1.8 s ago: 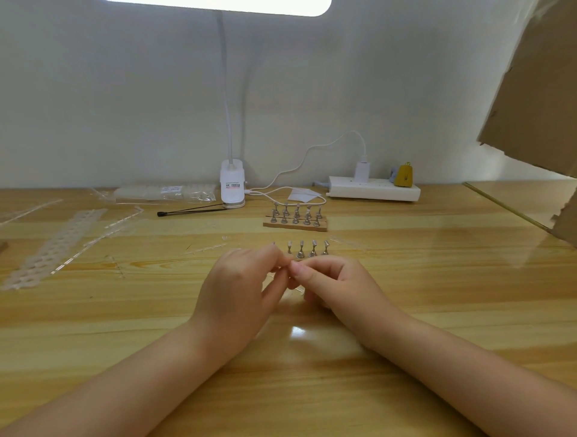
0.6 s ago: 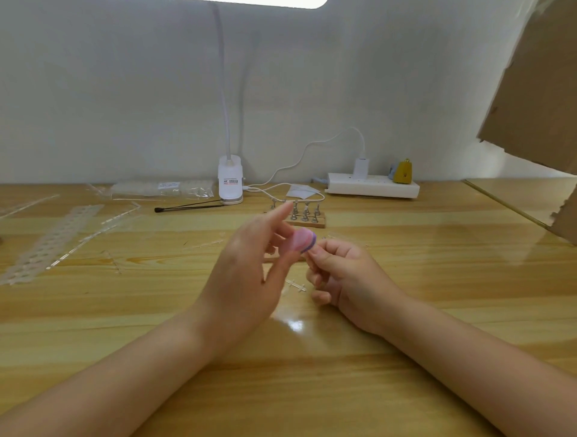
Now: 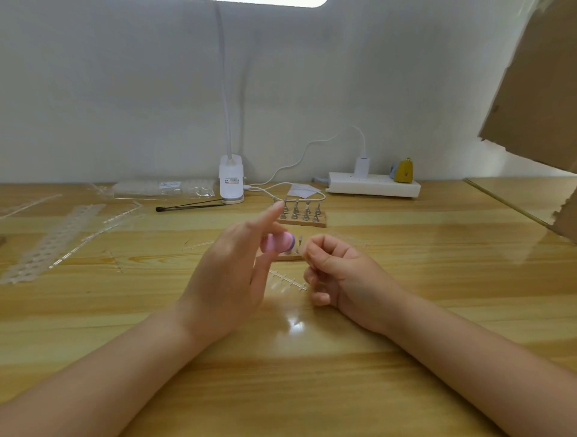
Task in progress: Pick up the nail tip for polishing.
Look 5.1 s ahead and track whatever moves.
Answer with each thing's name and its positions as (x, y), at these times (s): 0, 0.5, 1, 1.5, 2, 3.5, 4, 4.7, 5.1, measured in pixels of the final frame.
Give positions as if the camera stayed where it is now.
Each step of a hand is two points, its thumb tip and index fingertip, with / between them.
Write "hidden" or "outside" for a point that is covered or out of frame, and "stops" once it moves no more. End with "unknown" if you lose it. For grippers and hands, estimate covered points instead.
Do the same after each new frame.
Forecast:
pink and purple round nail buffer: (281, 241) (281, 240) (292, 241) (297, 248) (292, 245) (291, 256) (299, 247) (294, 259) (287, 243)
left hand: (279, 244)/(289, 202) (279, 239)/(283, 204) (290, 241)/(292, 211) (294, 248)/(301, 222) (290, 246)/(293, 217) (293, 255)/(296, 229) (295, 252)/(294, 220) (291, 256)/(292, 233) (290, 246)/(283, 218)

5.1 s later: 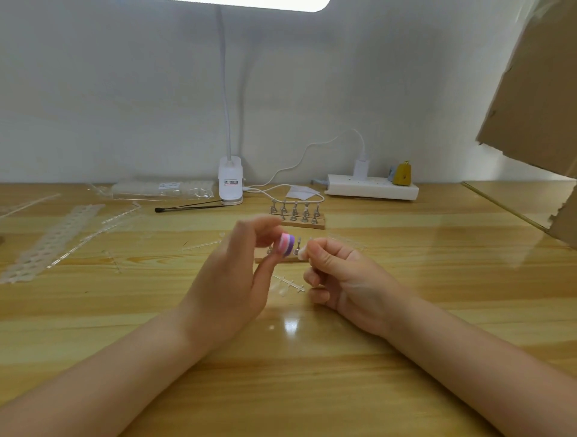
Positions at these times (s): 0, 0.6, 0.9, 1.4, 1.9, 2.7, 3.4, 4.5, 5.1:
pink and purple round nail buffer: (286, 244) (281, 250) (282, 251) (311, 261) (278, 250) (294, 258) (272, 247) hidden (265, 234)
clear nail tip: (303, 254) (308, 253) (306, 255) (305, 255) (304, 255) (305, 255) (304, 253) (290, 262) (298, 255)
left hand: (289, 248)/(282, 219) (284, 256)/(288, 224) (285, 255)/(292, 224) (300, 256)/(307, 235) (283, 254)/(285, 225) (293, 259)/(295, 228) (276, 249)/(278, 224) (304, 271)/(282, 266) (265, 232)/(264, 206)
right hand: (306, 249)/(300, 255) (306, 247)/(304, 260) (302, 252)/(303, 262) (304, 255)/(301, 261) (306, 251)/(304, 259) (307, 251)/(303, 255) (308, 246)/(302, 257) (292, 266)/(285, 270) (301, 259)/(296, 260)

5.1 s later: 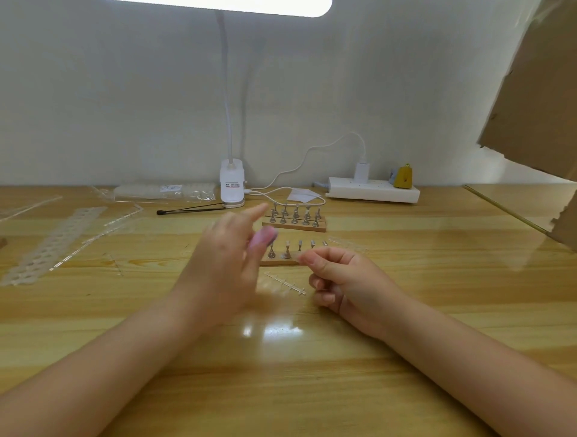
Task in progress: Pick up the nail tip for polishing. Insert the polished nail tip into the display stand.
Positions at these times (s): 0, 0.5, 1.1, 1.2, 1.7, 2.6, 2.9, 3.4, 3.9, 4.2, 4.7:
pink and purple round nail buffer: (266, 237) (311, 263) (319, 260) (290, 250) (316, 260) (247, 241) hidden hidden hidden hidden hidden
clear nail tip: (299, 259) (303, 258) (306, 258) (307, 258) (306, 257) (305, 257) (302, 261) (283, 256) (277, 257) (278, 257) (286, 258)
small metal nail tip holder: (325, 244) (325, 244) (325, 244) (325, 244) (325, 244) (325, 244) (325, 244) (325, 244) (325, 248) (324, 249) (308, 257)
left hand: (266, 236)/(265, 209) (293, 258)/(310, 244) (303, 258)/(312, 244) (282, 253)/(291, 241) (299, 259)/(305, 243) (244, 239)/(240, 237) (294, 262)/(294, 246) (300, 264)/(284, 254) (283, 261)/(272, 252) (283, 259)/(272, 250) (295, 265)/(282, 252)
right hand: (302, 262)/(297, 263) (303, 258)/(298, 264) (305, 257)/(299, 262) (307, 255)/(304, 264) (306, 258)/(301, 262) (307, 247)/(302, 264) (305, 250)/(302, 270) (321, 227)/(313, 248) (320, 249)/(319, 247) (319, 247)/(320, 248) (309, 262)/(306, 263)

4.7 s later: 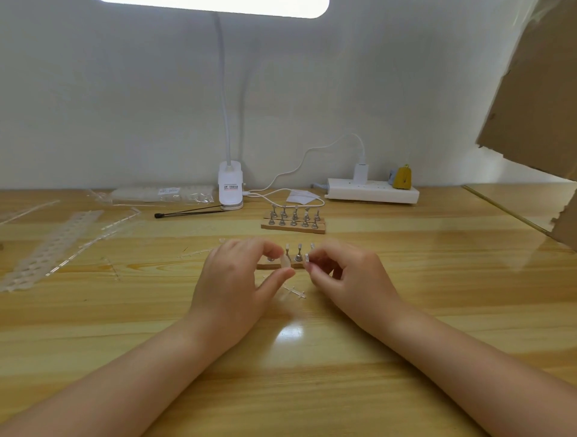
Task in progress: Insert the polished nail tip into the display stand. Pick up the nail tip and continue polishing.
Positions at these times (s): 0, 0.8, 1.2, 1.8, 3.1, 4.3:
clear nail tip: (286, 261) (294, 267) (294, 267) (295, 269) (329, 242) (326, 246)
small metal nail tip holder: (307, 260) (299, 269) (298, 270) (299, 271) (330, 249) (325, 250)
left hand: (294, 268)/(281, 255) (301, 275)/(289, 260) (305, 277)/(292, 261) (305, 280)/(296, 261) (286, 251)/(286, 266) (284, 285)/(295, 263)
right hand: (309, 264)/(306, 265) (298, 275)/(288, 267) (298, 274)/(290, 270) (299, 275)/(293, 271) (328, 243)/(328, 252) (299, 285)/(303, 285)

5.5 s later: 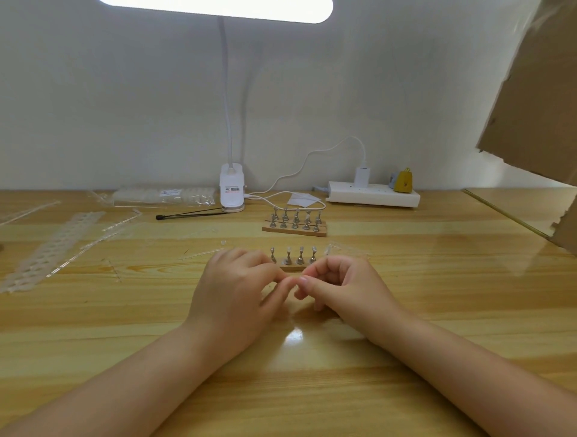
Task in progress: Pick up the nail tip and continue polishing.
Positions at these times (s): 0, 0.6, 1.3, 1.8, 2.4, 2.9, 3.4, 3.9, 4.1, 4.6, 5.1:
pink and purple round nail buffer: hidden hidden hidden (247, 268) (307, 268) (284, 263) (304, 270) (306, 263) (284, 260) (306, 267) (302, 260)
clear nail tip: (296, 280) (294, 276) (299, 261) (303, 260) (303, 262) (303, 265) (306, 265) (309, 265) (311, 265) hidden hidden
clear plastic strip of nail tips: (291, 286) (289, 273) (294, 279) (279, 297) stops
left hand: (295, 279)/(286, 287) (289, 267)/(286, 268) (293, 274)/(301, 267) (248, 260)/(244, 265) (294, 267)/(306, 249) (284, 262)/(291, 241) (311, 277)/(322, 263) (295, 264)/(301, 248) (285, 262)/(288, 251) (299, 269)/(308, 247) (294, 264)/(306, 244)
right hand: (296, 280)/(297, 281) (293, 282)/(296, 283) (297, 266)/(293, 273) (303, 264)/(302, 265) (301, 266)/(298, 274) (302, 264)/(299, 269) (302, 264)/(297, 273) (304, 266)/(308, 273) (308, 264)/(310, 274) (307, 263)/(307, 268) (310, 263)/(307, 265)

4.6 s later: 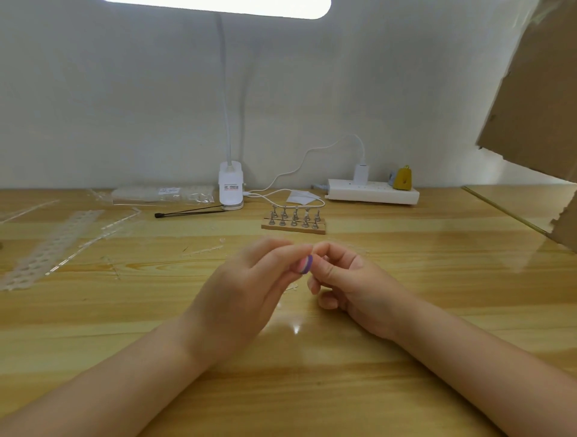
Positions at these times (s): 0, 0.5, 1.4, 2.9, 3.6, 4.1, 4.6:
pink and purple round nail buffer: (304, 264) (300, 257) (304, 258) (315, 282) (316, 277) (287, 251) (285, 262)
left hand: (297, 265)/(306, 244) (292, 261)/(304, 240) (296, 258)/(302, 244) (307, 270)/(311, 257) (303, 270)/(303, 268) (288, 258)/(286, 246) (288, 263)/(280, 264)

